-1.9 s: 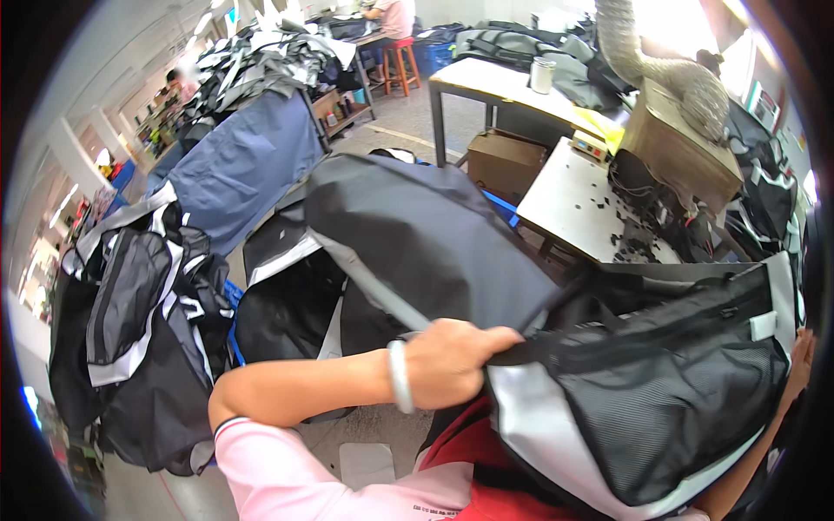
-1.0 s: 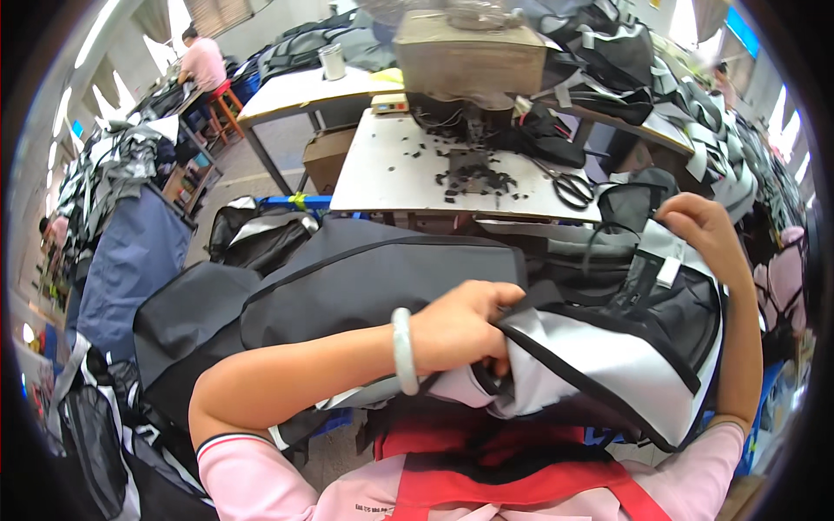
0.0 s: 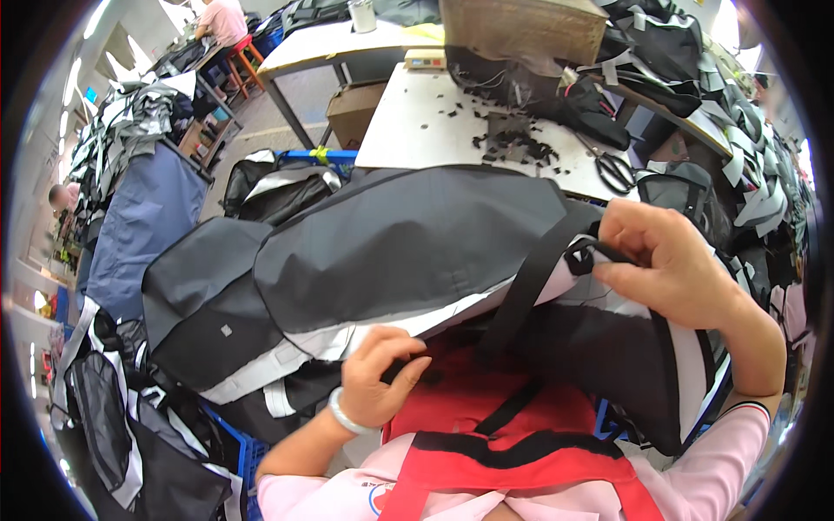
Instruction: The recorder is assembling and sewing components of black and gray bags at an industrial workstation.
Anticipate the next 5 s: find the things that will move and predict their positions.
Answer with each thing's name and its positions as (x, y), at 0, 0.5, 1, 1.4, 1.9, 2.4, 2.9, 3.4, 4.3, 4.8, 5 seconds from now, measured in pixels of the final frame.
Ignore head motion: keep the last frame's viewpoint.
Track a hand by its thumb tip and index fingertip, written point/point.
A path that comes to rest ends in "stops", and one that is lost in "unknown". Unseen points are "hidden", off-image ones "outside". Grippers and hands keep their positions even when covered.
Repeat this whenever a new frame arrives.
black and gray bag panel: (625, 358) (592, 373) (602, 363) (625, 322) (612, 359) (574, 342) (572, 289) (572, 214) (565, 201) (561, 196) (568, 205)
black and gray bag panel: (410, 254) (363, 285) (367, 280) (378, 318) (356, 368) (382, 319) (379, 262) (416, 195) (425, 180) (424, 183) (428, 194)
left hand: (429, 360)/(422, 342) (301, 330)/(325, 308) (424, 316)/(406, 297) (368, 346)/(360, 323) (292, 237)/(280, 221) (505, 344)/(512, 302) (487, 242)/(503, 228) (504, 145)/(508, 142) (494, 127)/(497, 127) (494, 124)/(496, 124) (496, 132)/(498, 132)
right hand: (609, 277)/(620, 263) (601, 294)/(618, 278) (606, 273)/(620, 256) (659, 233)/(670, 222) (580, 344)/(587, 329) (563, 304)/(564, 300) (563, 254)/(553, 246) (550, 161)/(541, 160) (536, 134)/(528, 138) (540, 129)/(533, 135) (544, 138)/(537, 144)

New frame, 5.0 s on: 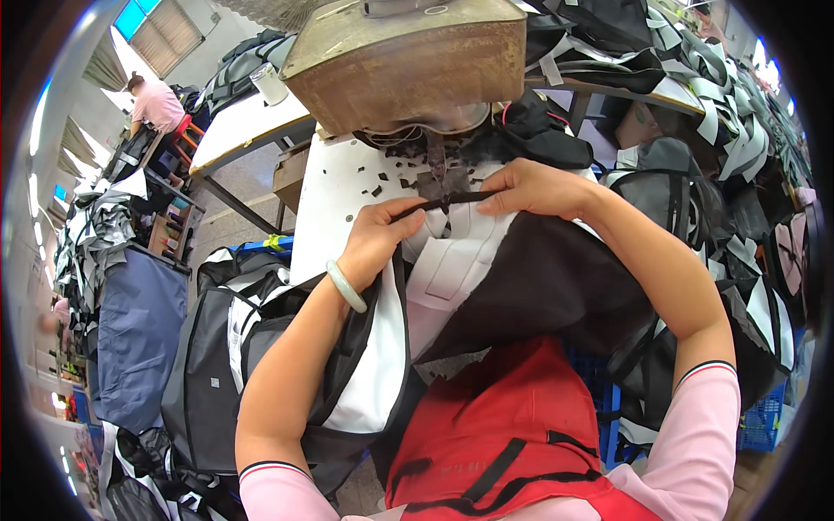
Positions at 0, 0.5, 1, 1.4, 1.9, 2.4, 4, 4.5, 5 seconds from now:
black and gray bag panel: (528, 280) (538, 298) (519, 313) (529, 325) (586, 359) (576, 390) hidden hidden (728, 284)
black and gray bag panel: (341, 365) (341, 361) (339, 368) (355, 383) (383, 457) (383, 457) (383, 473) (376, 441) (371, 446)
left hand: (423, 214)/(429, 206) (423, 202)/(424, 193) (423, 201)/(426, 191) (399, 192)/(410, 201) (491, 386)/(497, 364) (505, 383)/(511, 374) (486, 368)/(488, 372) (503, 402)/(500, 405) (504, 371)/(488, 344)
right hand: (481, 209)/(477, 212) (473, 192)/(468, 192) (475, 190)/(471, 192) (509, 182)/(509, 183) (535, 374)/(526, 371) (612, 284)/(611, 291) unknown

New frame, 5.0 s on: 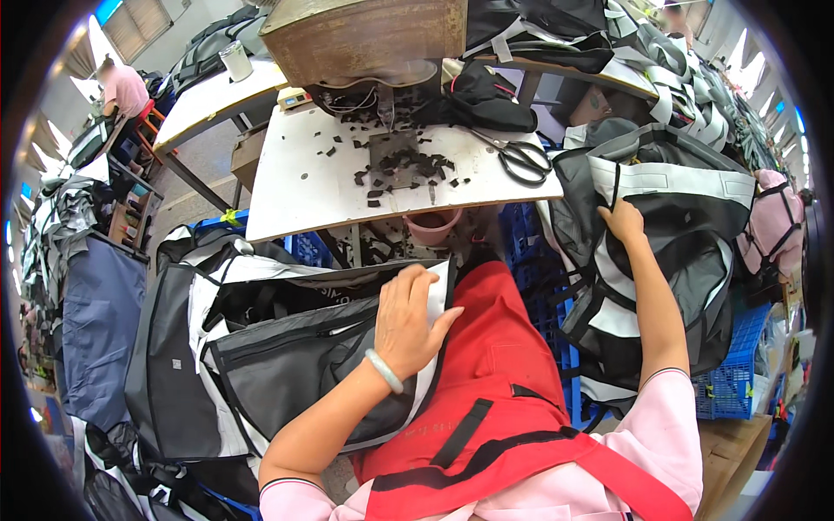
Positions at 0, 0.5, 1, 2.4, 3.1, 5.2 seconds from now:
black and gray bag panel: (675, 228) (645, 223) stops
black and gray bag panel: (319, 358) (318, 346) (289, 339) (287, 342) (292, 357) (365, 335)
black-handled scissors: (513, 156) (509, 153) (442, 267) (507, 156) stops
left hand: (454, 310)/(435, 280) (406, 278)/(402, 258) (369, 279)/(373, 269) (383, 271)/(383, 256) (399, 271)/(393, 241) (267, 334)/(264, 325)
right hand: (603, 210)/(619, 211) (529, 170)/(524, 147) (452, 289)/(446, 258) (483, 194)/(485, 173) (394, 310)/(390, 291) (511, 239)/(508, 217)

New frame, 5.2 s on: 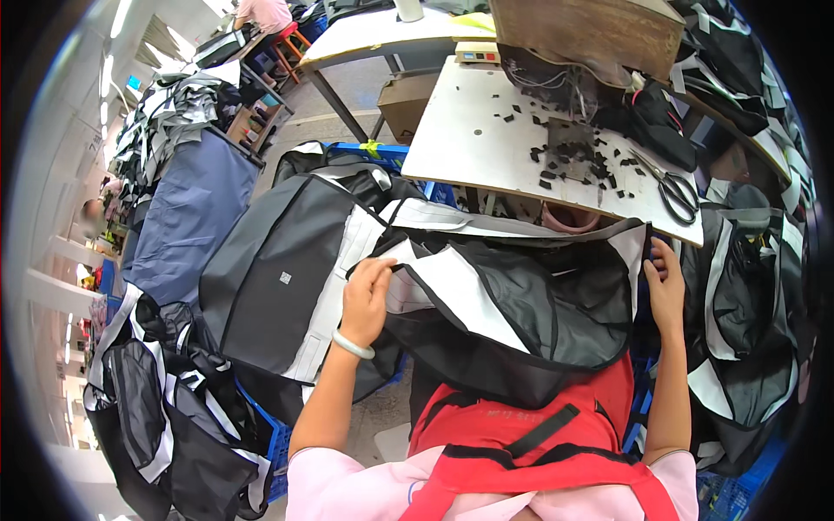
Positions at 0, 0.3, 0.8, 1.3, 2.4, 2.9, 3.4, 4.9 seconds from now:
black and gray bag panel: (521, 313) (521, 306) (559, 331) (560, 309) (569, 255) (539, 303) (519, 293) (560, 343)
black and gray bag panel: (284, 277) (284, 277) (284, 277) (284, 277) (284, 277) (284, 277) (284, 277) (319, 280)
left hand: (394, 273)/(393, 263) (416, 271)/(415, 262) (551, 294)/(552, 282) (573, 209)/(569, 205) (563, 128)/(562, 128) (422, 260)/(423, 230) (606, 389)/(615, 374) (426, 348)/(428, 338)
right hand: (647, 268)/(652, 245) (521, 376)/(523, 351) (653, 337)/(662, 272) (611, 227)/(602, 221) (603, 148)/(596, 146) (679, 285)/(674, 277) (583, 343)/(580, 332) (594, 309)/(590, 299)

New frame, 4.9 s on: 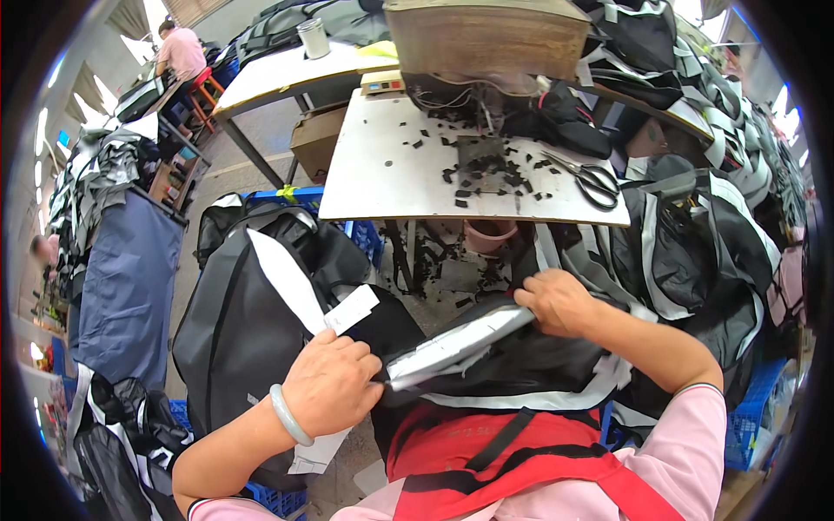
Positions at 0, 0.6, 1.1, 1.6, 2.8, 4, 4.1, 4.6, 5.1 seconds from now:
black and gray bag panel: (508, 352) (657, 234) (581, 245) (574, 295) (571, 261) (598, 302) (608, 303) (749, 299) (690, 315)
black and gray bag panel: (261, 339) (349, 469) (342, 411) (345, 381) (406, 280) (375, 313) (343, 302) (361, 319) (354, 322)
left hand: (379, 385)/(378, 375) (500, 308)/(471, 304) (489, 376)/(512, 363) (521, 358)/(514, 344) (477, 151)/(473, 152) (444, 224)/(436, 223) (440, 242)/(434, 241) (458, 291)/(453, 287) (451, 293)/(446, 289)
right hand: (535, 312)/(529, 303) (731, 333)/(753, 320) (576, 404)/(567, 375) (554, 353)/(546, 339) (513, 158)/(511, 161) (559, 243)/(581, 231) (584, 243)/(605, 245) unknown

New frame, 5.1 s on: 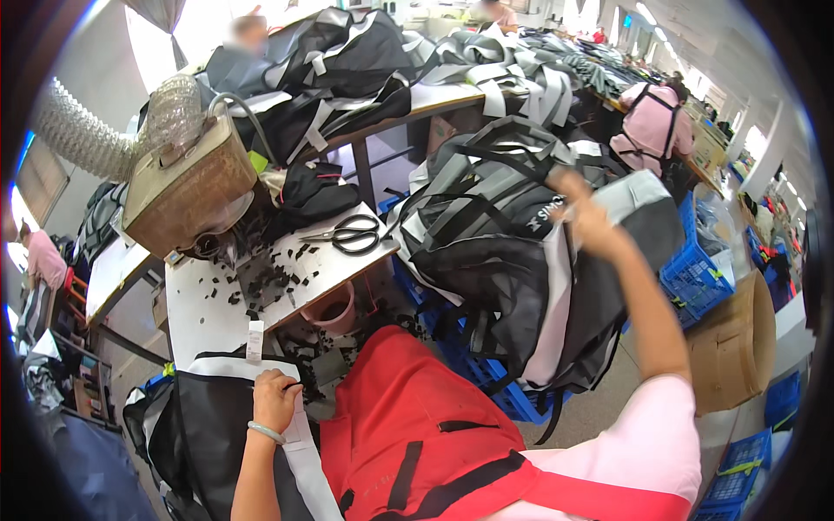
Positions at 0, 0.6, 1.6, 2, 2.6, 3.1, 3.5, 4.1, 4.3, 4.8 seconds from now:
black and gray bag panel: (534, 267) (549, 250) (517, 237) stops
black and gray bag panel: (235, 443) (262, 455) (238, 453) (242, 456) (247, 457) (244, 438) (247, 410) (246, 436) (211, 466) (162, 504)
black-handled scissors: (345, 236) (345, 236) (312, 320) (260, 368) (277, 366) (325, 250) (347, 228) stops
left hand: (299, 388)/(293, 386) (296, 378)/(294, 377) (231, 336)/(233, 332) (232, 336)/(235, 332) (240, 336)/(243, 332) (231, 295)/(231, 292) (242, 264)/(242, 261) (217, 287)/(219, 281) (120, 325)/(121, 318) unknown
right hand: (555, 211)/(561, 179) (586, 248)/(582, 241) (337, 328)/(327, 313) (283, 395)/(293, 371) (292, 385)/(301, 370) (340, 254)/(342, 236) (364, 230)/(361, 226) (357, 244)/(346, 236) (325, 379)/(320, 376) outside

